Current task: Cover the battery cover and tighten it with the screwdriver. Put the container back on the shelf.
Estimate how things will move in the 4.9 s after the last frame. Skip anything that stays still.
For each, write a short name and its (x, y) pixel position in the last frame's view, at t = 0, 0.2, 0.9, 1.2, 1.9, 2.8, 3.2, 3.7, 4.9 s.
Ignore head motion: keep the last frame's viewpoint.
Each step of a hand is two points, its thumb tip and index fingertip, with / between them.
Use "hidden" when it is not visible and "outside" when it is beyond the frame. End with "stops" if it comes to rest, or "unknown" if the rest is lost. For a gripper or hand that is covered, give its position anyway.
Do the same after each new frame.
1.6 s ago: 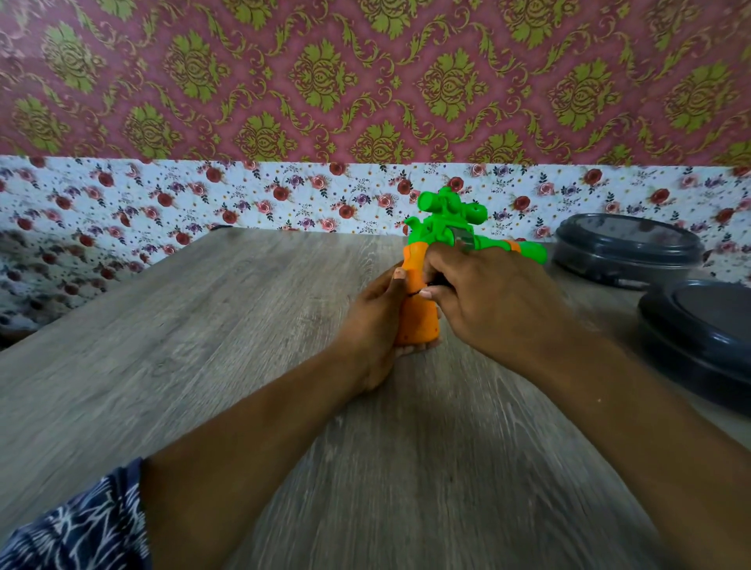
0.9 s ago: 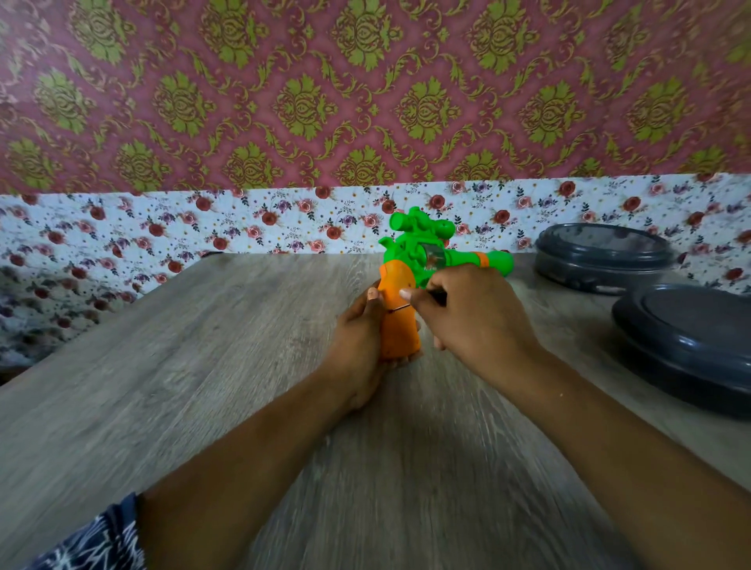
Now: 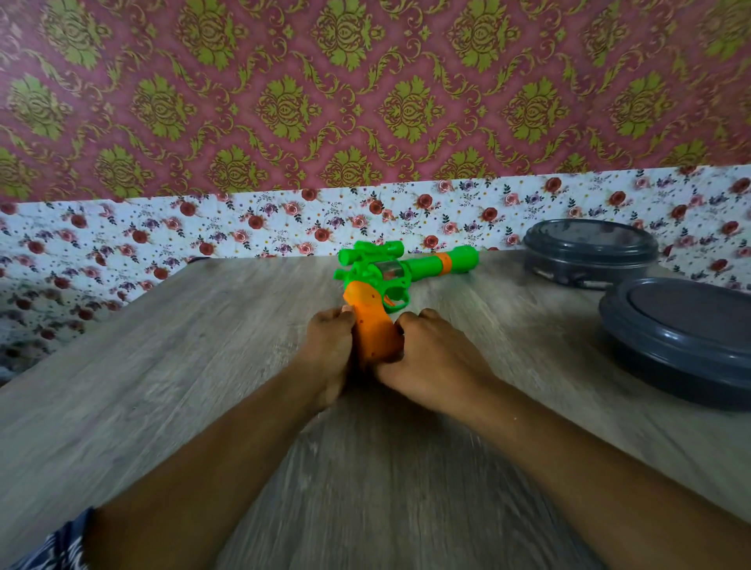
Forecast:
small black screwdriver: hidden hidden (469, 318) (511, 370) (519, 374) (605, 324) outside hidden hidden
clear round container with grey lid: (589, 251) (589, 251) (589, 251) (589, 251) (589, 251) (589, 251) (589, 251) (589, 251) (411, 205)
dark round container with grey lid: (685, 337) (685, 337) (685, 337) (685, 337) (685, 337) (685, 337) (685, 337) (694, 348) (573, 371)
left hand: (351, 307)/(369, 316) (361, 313)/(364, 335) (412, 315)/(417, 294) (482, 404)/(464, 381) (482, 402)/(474, 375) (471, 391)/(471, 359) (517, 337)/(508, 327) (556, 243)/(554, 239) (380, 207)/(382, 205)
right hand: (364, 364)/(391, 333) (362, 362)/(393, 325) (467, 323)/(438, 310) (523, 385)/(492, 360) (523, 375)/(494, 349) (579, 328)/(560, 315) (737, 204)/(727, 229) (723, 252)/(728, 272) (631, 269)/(668, 322)

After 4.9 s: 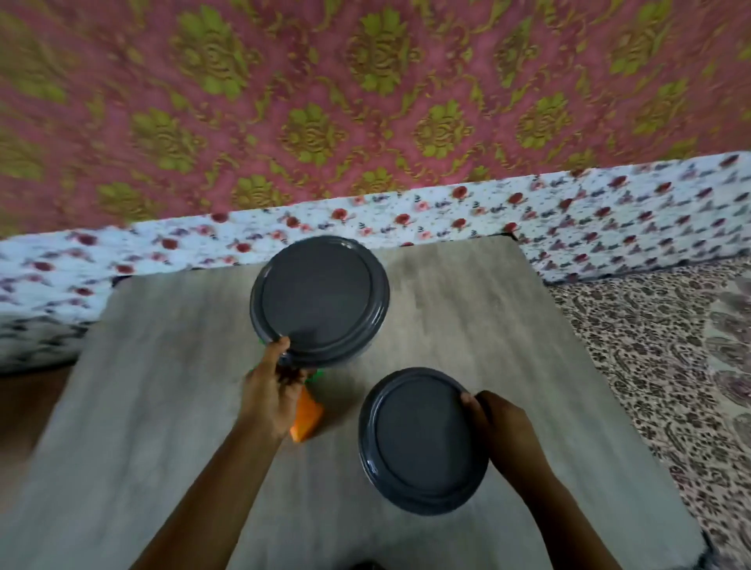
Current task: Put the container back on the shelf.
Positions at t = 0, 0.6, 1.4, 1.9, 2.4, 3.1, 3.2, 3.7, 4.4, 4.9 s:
small black screwdriver: hidden (397, 431) (162, 448) outside outside outside outside outside outside outside
clear round container with grey lid: (319, 301) (174, 390) outside outside outside outside outside outside outside outside
dark round container with grey lid: (424, 440) (337, 449) (126, 499) outside outside outside outside outside outside outside
left hand: (289, 339)/(290, 343) (130, 453)/(138, 451) outside outside outside outside outside outside outside outside
right hand: (461, 392)/(475, 423) (377, 413)/(384, 446) (115, 447)/(168, 452) outside outside outside outside outside outside outside

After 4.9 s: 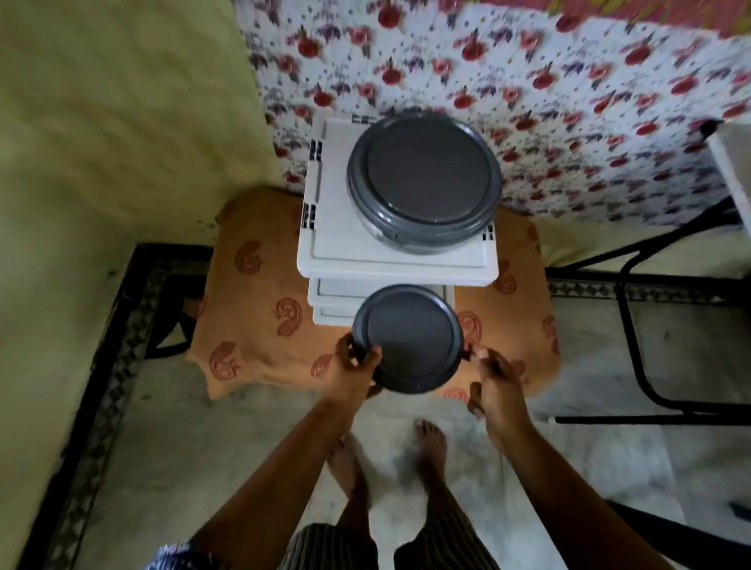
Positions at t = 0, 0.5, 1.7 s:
small black screwdriver: (493, 365) (465, 336) (356, 281)
dark round container with grey lid: (407, 338) (408, 292) hidden
left hand: (377, 347)/(364, 335) (380, 313)/(391, 301) (332, 292)/(300, 247)
right hand: (479, 346)/(461, 348) (468, 305)/(452, 301) (339, 283)/(334, 280)

